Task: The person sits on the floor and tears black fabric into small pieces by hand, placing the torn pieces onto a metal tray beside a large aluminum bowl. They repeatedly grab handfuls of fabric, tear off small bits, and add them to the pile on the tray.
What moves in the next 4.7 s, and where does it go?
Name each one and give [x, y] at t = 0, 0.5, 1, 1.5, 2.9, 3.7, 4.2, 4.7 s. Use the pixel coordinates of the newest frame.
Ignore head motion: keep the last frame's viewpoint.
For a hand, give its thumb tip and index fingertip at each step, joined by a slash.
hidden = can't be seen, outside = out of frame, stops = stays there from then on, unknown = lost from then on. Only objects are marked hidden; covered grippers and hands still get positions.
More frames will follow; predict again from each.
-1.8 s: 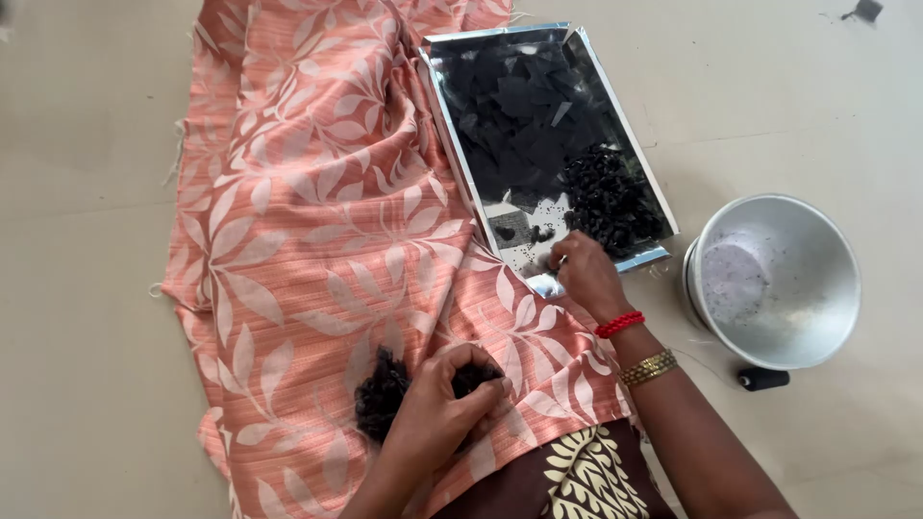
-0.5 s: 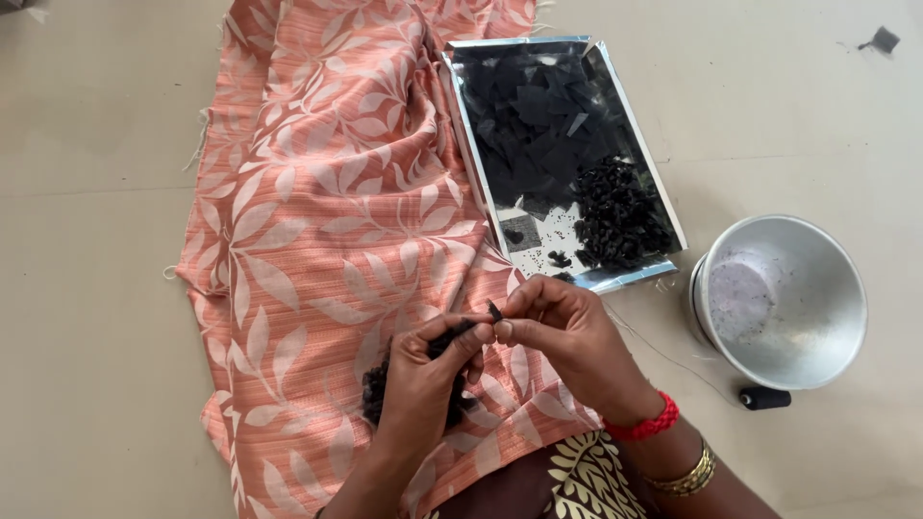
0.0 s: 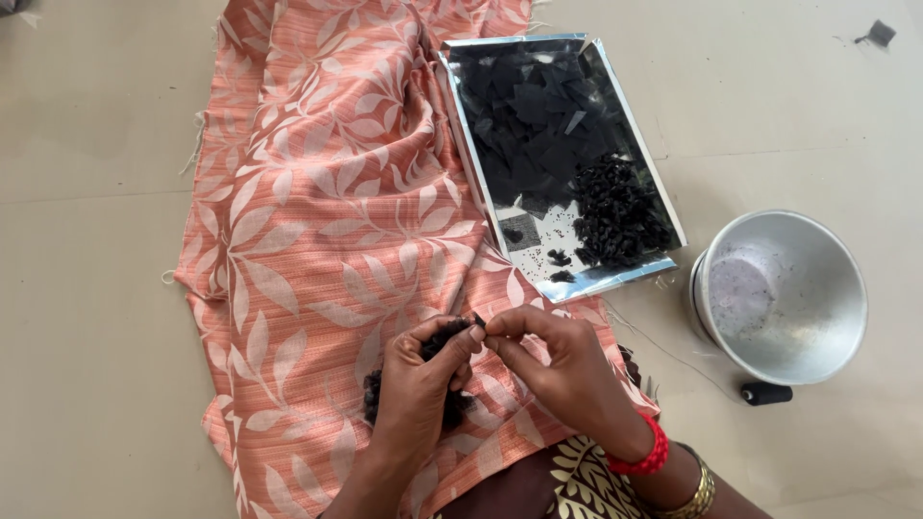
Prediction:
black fabric garland: [415, 375] [420, 370] [422, 375] [423, 368] [433, 361] [439, 365] [434, 363] [421, 367]
left hand: [475, 332]/[476, 337] [485, 344]/[478, 346] [496, 353]/[499, 351] [489, 338]/[492, 337] [453, 327]/[462, 343] [484, 338]/[481, 338] [468, 331]/[476, 340] [456, 335]/[454, 333]
right hand: [495, 347]/[485, 333] [511, 337]/[499, 337] [511, 334]/[505, 330] [510, 389]/[496, 394] [663, 314]/[656, 325] [554, 320]/[531, 286] [510, 359]/[461, 346] [678, 338]/[687, 358]

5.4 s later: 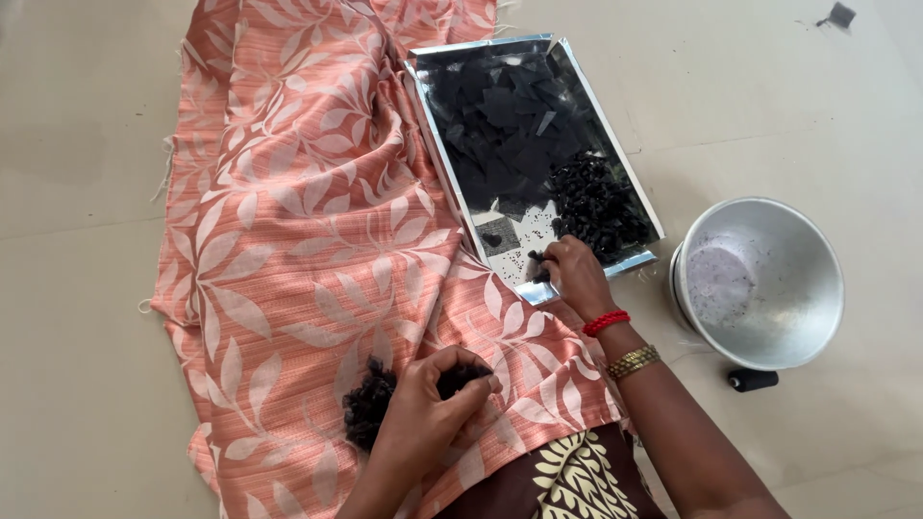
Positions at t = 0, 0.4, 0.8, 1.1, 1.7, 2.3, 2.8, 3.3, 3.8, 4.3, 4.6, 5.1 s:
black fabric garland: [378, 401] [382, 397] [401, 395] [409, 392] [405, 394] [408, 391] [403, 396] [417, 391] [423, 386] [426, 387] [428, 396] [427, 395]
small black fabric petal: [541, 258] [490, 323] [467, 335] hidden hidden hidden hidden hidden hidden hidden hidden hidden
left hand: [493, 381]/[491, 385] [462, 342]/[474, 337] [467, 350]/[475, 339] [465, 352]/[465, 355] [477, 363]/[483, 357] [478, 359]/[486, 357] [480, 359]/[482, 355] [459, 348]/[472, 347] [455, 349]/[464, 355] [472, 354]/[469, 354] [461, 352]/[467, 358] [445, 353]/[452, 349]
right hand: [546, 263]/[550, 257] [505, 326]/[490, 315] [482, 356]/[474, 340] [492, 355]/[475, 330] [488, 364]/[484, 366] [496, 389]/[483, 382] [532, 365]/[520, 377] [498, 373]/[462, 366] [640, 323]/[597, 314] [542, 345]/[519, 317] [490, 370]/[451, 320] [568, 328]/[548, 321]

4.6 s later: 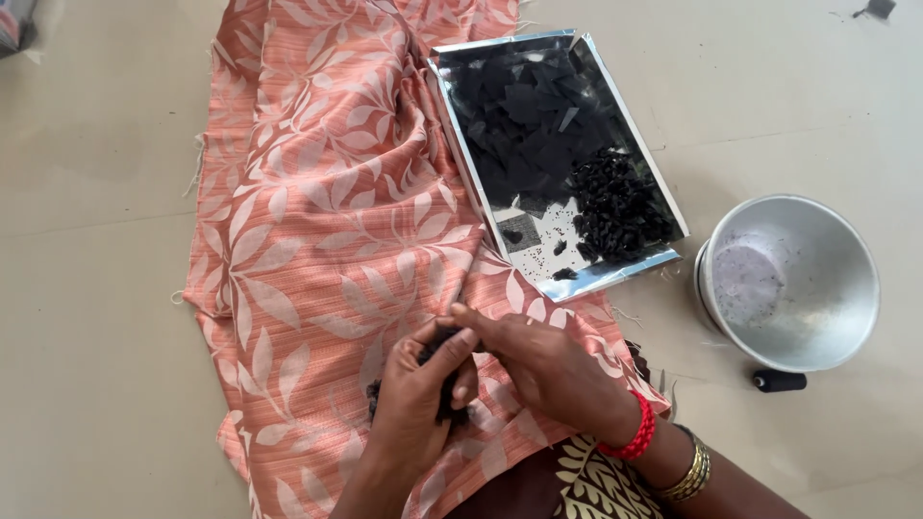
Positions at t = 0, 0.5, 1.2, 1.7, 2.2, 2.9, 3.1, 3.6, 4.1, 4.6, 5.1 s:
black fabric garland: [436, 378] [434, 376] [438, 367] [395, 381] [393, 391] [414, 382] [423, 377] [418, 386] [424, 375] [419, 381] [437, 383]
small black fabric petal: [560, 247] [560, 247] [560, 247] [559, 239] [476, 338] [459, 339] hidden hidden hidden hidden hidden
left hand: [467, 336]/[473, 341] [451, 336]/[458, 332] [479, 348]/[479, 349] [495, 358]/[492, 362] [475, 341]/[486, 331] [466, 338]/[465, 341] [465, 342]/[463, 338] [483, 357]/[491, 353] [481, 345]/[487, 342] [470, 347]/[474, 346] [455, 334]/[466, 331]
right hand: [496, 353]/[457, 304] [574, 314]/[553, 306] [650, 313]/[632, 313] [558, 242]/[564, 241] [496, 334]/[489, 330] [495, 352]/[472, 325] [493, 356]/[480, 355] [500, 361]/[483, 350] [529, 388]/[518, 395] [546, 343]/[544, 365] [512, 356]/[471, 329]

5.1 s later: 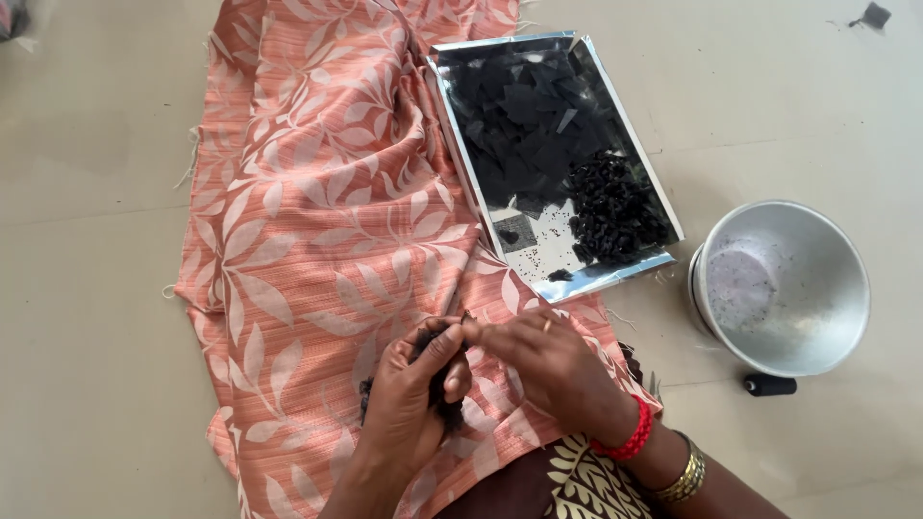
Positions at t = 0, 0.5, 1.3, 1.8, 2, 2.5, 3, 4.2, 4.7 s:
left hand: [450, 329]/[461, 327] [439, 329]/[446, 330] [464, 343]/[471, 343] [449, 338]/[461, 329] [454, 339]/[468, 329] [451, 344]/[457, 336] [451, 345]/[461, 340] [465, 356]/[476, 345] [444, 355]/[451, 350]
right hand: [507, 353]/[467, 324] [658, 313]/[645, 326] [534, 307]/[518, 271] [498, 367]/[456, 345] [491, 375]/[449, 358] [515, 352]/[478, 329] [502, 384]/[464, 366] [508, 376]/[478, 347] [650, 295]/[631, 306]

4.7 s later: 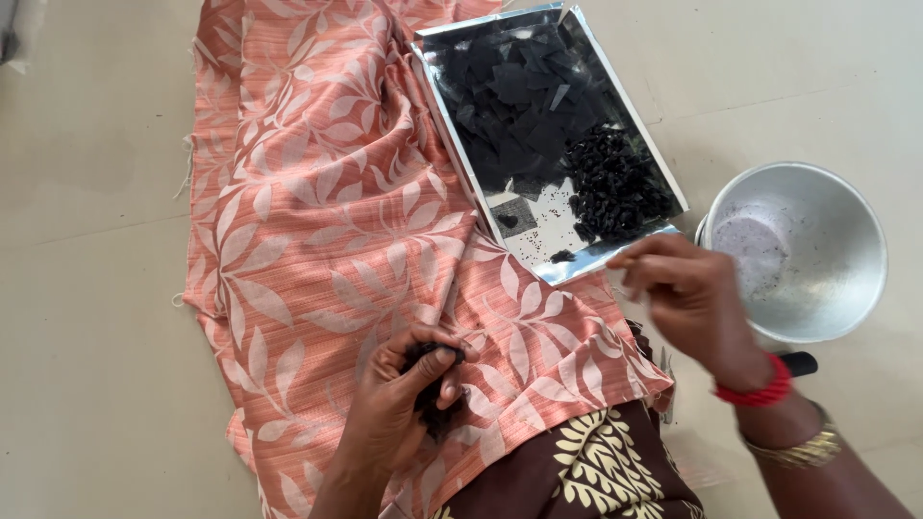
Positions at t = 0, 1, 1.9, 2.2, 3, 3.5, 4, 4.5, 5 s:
black fabric garland: [430, 383] [441, 414] [430, 374] [392, 378] [391, 384] [390, 389] [399, 386] [418, 391] [422, 389]
small black fabric petal: [561, 257] [561, 257] [561, 257] [561, 257] [526, 301] [496, 340] [460, 342] hidden hidden
left hand: [442, 352]/[449, 345] [462, 384]/[480, 365] [470, 365]/[476, 365] [504, 371]/[507, 373] [485, 353]/[495, 351] [479, 367]/[490, 362] [459, 360]/[464, 360] [473, 373]/[466, 368] [474, 371]/[479, 361]
right hand: [650, 273]/[630, 286] [708, 296]/[690, 301] [701, 300]/[673, 302] [582, 265]/[567, 250] [512, 375]/[495, 370] [498, 360]/[501, 324] [476, 387]/[463, 363] [506, 359]/[498, 356] [493, 408]/[486, 404]

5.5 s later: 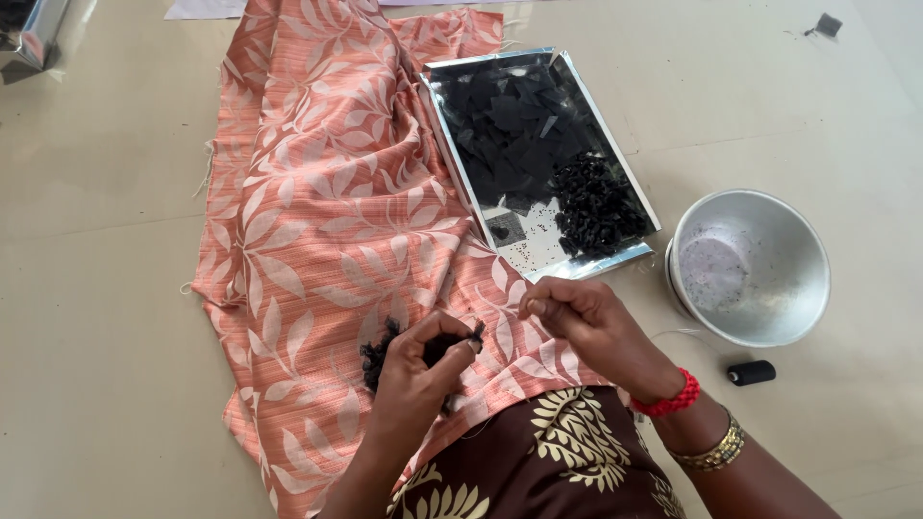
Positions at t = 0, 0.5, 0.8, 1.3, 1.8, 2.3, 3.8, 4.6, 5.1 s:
black fabric garland: [410, 358] [408, 368] [410, 367] [425, 374] [426, 369] [424, 360] [417, 366] [424, 371] [392, 362]
left hand: [475, 346]/[474, 351] [480, 361]/[483, 348] [477, 345]/[472, 341] [442, 328]/[449, 324] [443, 331]/[450, 329] [444, 328]/[455, 330] [443, 340]/[446, 339] [436, 337]/[448, 330] [404, 334]/[412, 321]
right hand: [536, 308]/[528, 320] [507, 324]/[497, 326] [537, 346]/[556, 369] [506, 338]/[469, 308] [648, 286]/[634, 290] [509, 372]/[487, 355] [692, 305]/[685, 308] [465, 373]/[435, 333] [509, 357]/[500, 376]

